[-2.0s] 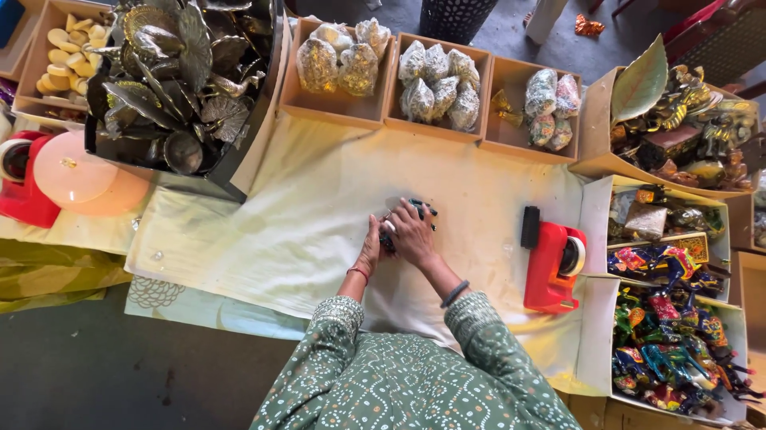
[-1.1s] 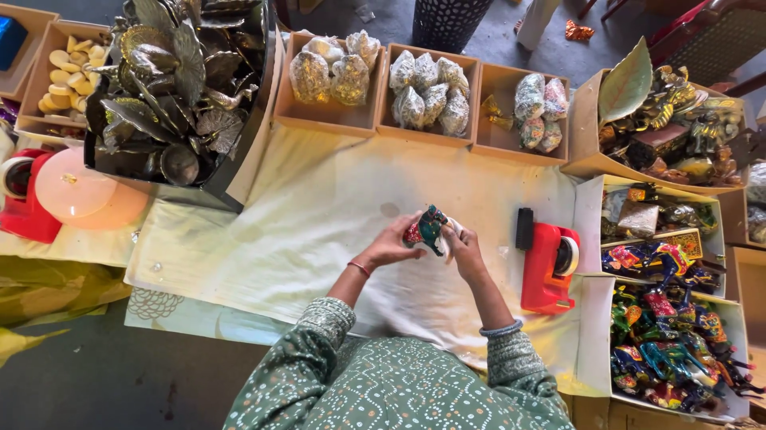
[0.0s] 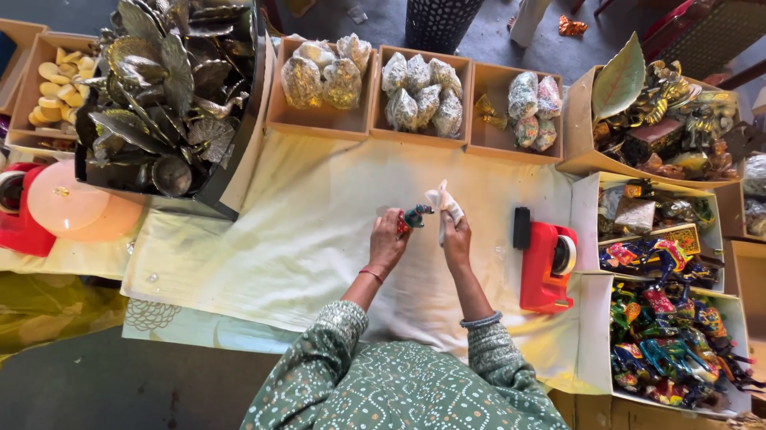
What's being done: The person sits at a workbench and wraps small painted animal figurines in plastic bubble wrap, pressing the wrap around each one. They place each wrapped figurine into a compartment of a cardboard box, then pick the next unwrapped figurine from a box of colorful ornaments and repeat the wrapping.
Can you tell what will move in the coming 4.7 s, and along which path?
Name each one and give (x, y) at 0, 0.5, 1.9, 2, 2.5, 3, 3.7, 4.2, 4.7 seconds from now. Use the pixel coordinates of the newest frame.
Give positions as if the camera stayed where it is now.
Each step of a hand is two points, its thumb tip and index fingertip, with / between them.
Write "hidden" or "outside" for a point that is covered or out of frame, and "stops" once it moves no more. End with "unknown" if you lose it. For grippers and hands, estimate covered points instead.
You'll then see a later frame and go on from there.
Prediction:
teal painted animal figurine: (410, 220) (426, 220) hidden hidden (432, 220) (435, 218) (430, 212) (433, 217) (431, 220)
small white cloth: (446, 207) (439, 208) (438, 213) (437, 214) (452, 238) (441, 232) (440, 221) (440, 219) (432, 229)
left hand: (411, 230)/(403, 213) (416, 228)/(421, 209) (416, 228)/(417, 215) (416, 228)/(416, 216) (415, 229)/(417, 215) (418, 227)/(419, 216) (413, 221)/(413, 210) (417, 228)/(418, 212) (420, 229)/(419, 214)
right hand: (443, 213)/(440, 204) (442, 219)/(445, 205) (430, 233)/(429, 216) (434, 236)/(428, 218) (449, 244)/(453, 230) (444, 234)/(450, 225) (438, 231)/(437, 224) (435, 226)/(443, 218) (427, 231)/(432, 223)

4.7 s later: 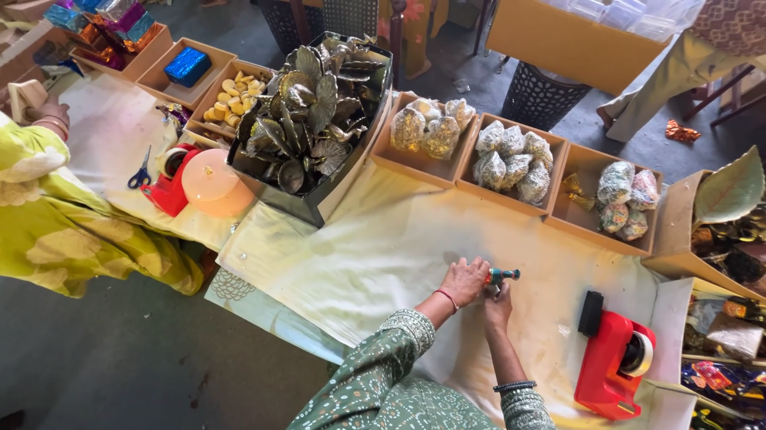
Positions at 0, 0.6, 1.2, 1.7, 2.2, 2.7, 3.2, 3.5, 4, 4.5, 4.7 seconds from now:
teal painted animal figurine: (497, 276) (480, 269) (471, 276) (471, 258) (465, 272) (471, 277) (474, 265) (468, 267) (473, 264) (459, 263) (464, 266)
small white cloth: (494, 288) (497, 280) (499, 291) (482, 274) (512, 278) (490, 278) (501, 280) (480, 301) (480, 288) (486, 304) (502, 292)
left hand: (483, 282)/(485, 267) (484, 278)/(477, 267) (464, 263)/(467, 267) (468, 262)/(477, 263) (453, 256)/(464, 267) (463, 261)/(472, 274) (462, 251)/(474, 262) (458, 254)/(469, 267) (472, 271)/(471, 263) (449, 251)/(460, 257) (456, 253)/(469, 263)
right hand: (489, 288)/(495, 282) (486, 283)/(499, 274) (491, 300)/(497, 292) (472, 298)/(476, 275) (516, 300)/(516, 284) (493, 297)/(487, 271) (497, 296)/(499, 273) (484, 308)/(480, 291) (478, 297)/(481, 278) (493, 320)/(493, 304) (507, 305)/(505, 295)

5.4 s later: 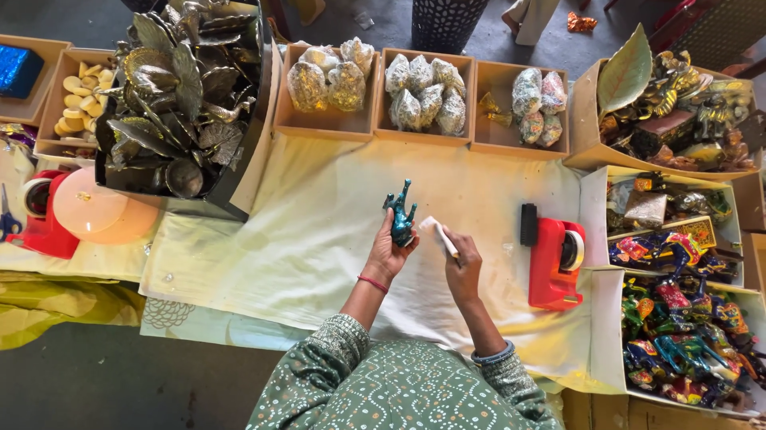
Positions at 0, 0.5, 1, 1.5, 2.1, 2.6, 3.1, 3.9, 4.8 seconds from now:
teal painted animal figurine: (401, 219) (403, 215) (397, 216) (411, 216) (420, 215) (409, 218) (400, 225) (402, 225) (419, 230)
small white cloth: (439, 236) (436, 244) (419, 251) (451, 230) (462, 232) (427, 217) (412, 191) (406, 207) (442, 200)
left hand: (388, 210)/(403, 215) (390, 211)/(401, 212) (395, 212)/(403, 213) (417, 220)/(414, 212) (421, 220)/(413, 208) (410, 234)/(396, 216) (408, 236)/(396, 216) stops
right hand: (445, 250)/(442, 228) (438, 257)/(433, 240) (431, 264)/(425, 245) (443, 233)/(443, 227) (473, 239)/(475, 226) (428, 228)/(431, 220) (407, 216)/(411, 200) (405, 220)/(408, 208) (449, 196)/(450, 202)

